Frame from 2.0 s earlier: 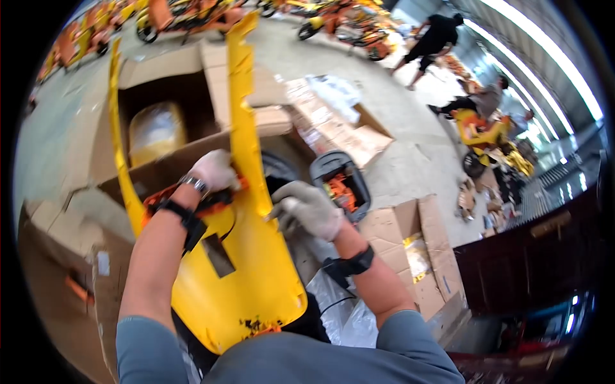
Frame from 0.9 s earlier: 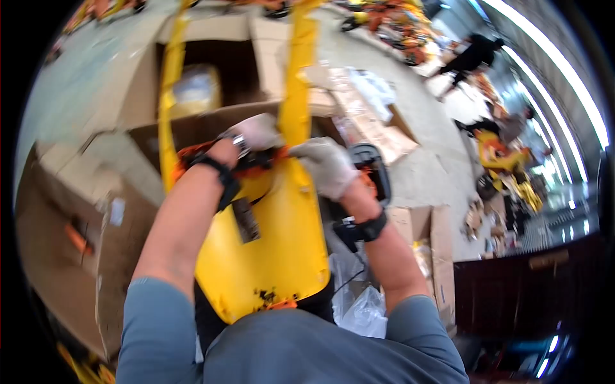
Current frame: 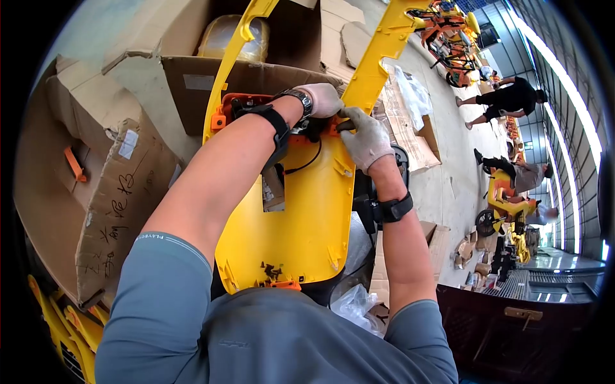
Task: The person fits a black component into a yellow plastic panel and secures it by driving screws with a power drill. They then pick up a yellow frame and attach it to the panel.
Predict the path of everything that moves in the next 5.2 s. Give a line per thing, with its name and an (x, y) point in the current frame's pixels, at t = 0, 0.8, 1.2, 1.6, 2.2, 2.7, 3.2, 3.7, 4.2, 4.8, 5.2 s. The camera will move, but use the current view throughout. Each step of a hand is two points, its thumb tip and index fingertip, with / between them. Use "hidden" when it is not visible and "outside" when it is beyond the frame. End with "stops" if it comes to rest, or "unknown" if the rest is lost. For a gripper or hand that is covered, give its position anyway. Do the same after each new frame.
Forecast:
red and black power drill: (394, 196) (394, 196) (394, 196) (394, 196) (394, 196) (394, 196) (396, 194) (438, 226) (401, 193) (381, 185) (381, 183)
left hand: (336, 107)/(332, 111) (343, 103)/(329, 109) (338, 107)/(328, 110) (332, 107)/(322, 113) (335, 107)/(325, 111) (322, 107)/(322, 108) (324, 124)/(335, 109) (327, 123)/(342, 109) (326, 122)/(337, 103) (330, 125)/(337, 103) (324, 123)/(336, 100)
right hand: (345, 130)/(343, 114) (338, 133)/(340, 124) (335, 134)/(336, 129) (338, 134)/(337, 132) (336, 138)/(338, 127) (381, 209)/(395, 203) (382, 208)/(388, 201) (419, 242)/(407, 213) (366, 208)/(390, 170) (360, 202)/(379, 162) (359, 201)/(379, 161)

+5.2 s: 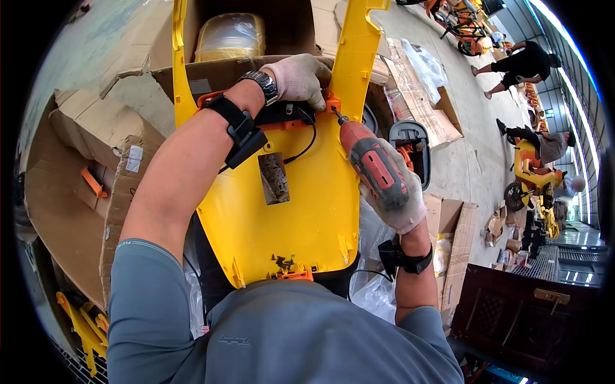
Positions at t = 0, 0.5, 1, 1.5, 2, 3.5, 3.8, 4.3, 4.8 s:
yellow plastic panel: (281, 175) (281, 173) (281, 175) (281, 176) (280, 177) (304, 186) (313, 183) (302, 173) (293, 175)
black component with orange bracket: (279, 114) (278, 114) (280, 114) (280, 116) (279, 116) (307, 115) (313, 114) (304, 120) (289, 119)
red and black power drill: (375, 168) (368, 165) (374, 145) (354, 148) (356, 145) (417, 174) (430, 178) (435, 219) (450, 186)
left hand: (316, 107)/(328, 81) (321, 108)/(329, 87) (321, 109)/(324, 89) (319, 111)/(322, 91) (317, 106)/(320, 91) (346, 116)/(345, 99) (350, 116)/(351, 102) (349, 116)/(346, 100) (340, 109)/(332, 94)
right hand: (363, 187)/(379, 142) (367, 183)/(377, 135) (367, 172)/(370, 137) (361, 172)/(367, 129) (363, 167)/(363, 129) (386, 182)/(388, 148) (393, 185)/(398, 154) (403, 216)/(399, 188) (429, 192)/(434, 179)

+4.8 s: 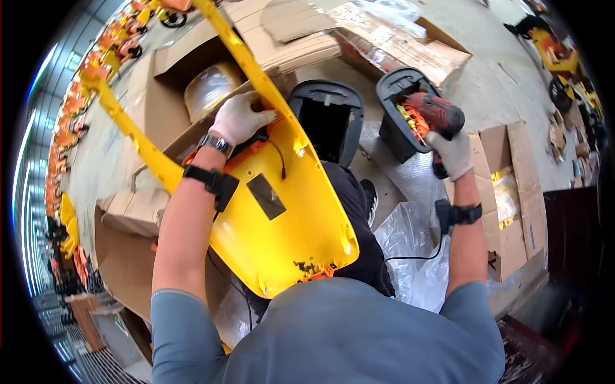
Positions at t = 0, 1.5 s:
red and black power drill: (438, 119) (394, 162)
left hand: (275, 114)/(267, 105) (233, 237)/(228, 224)
right hand: (429, 137)/(432, 118) (343, 207)/(337, 173)

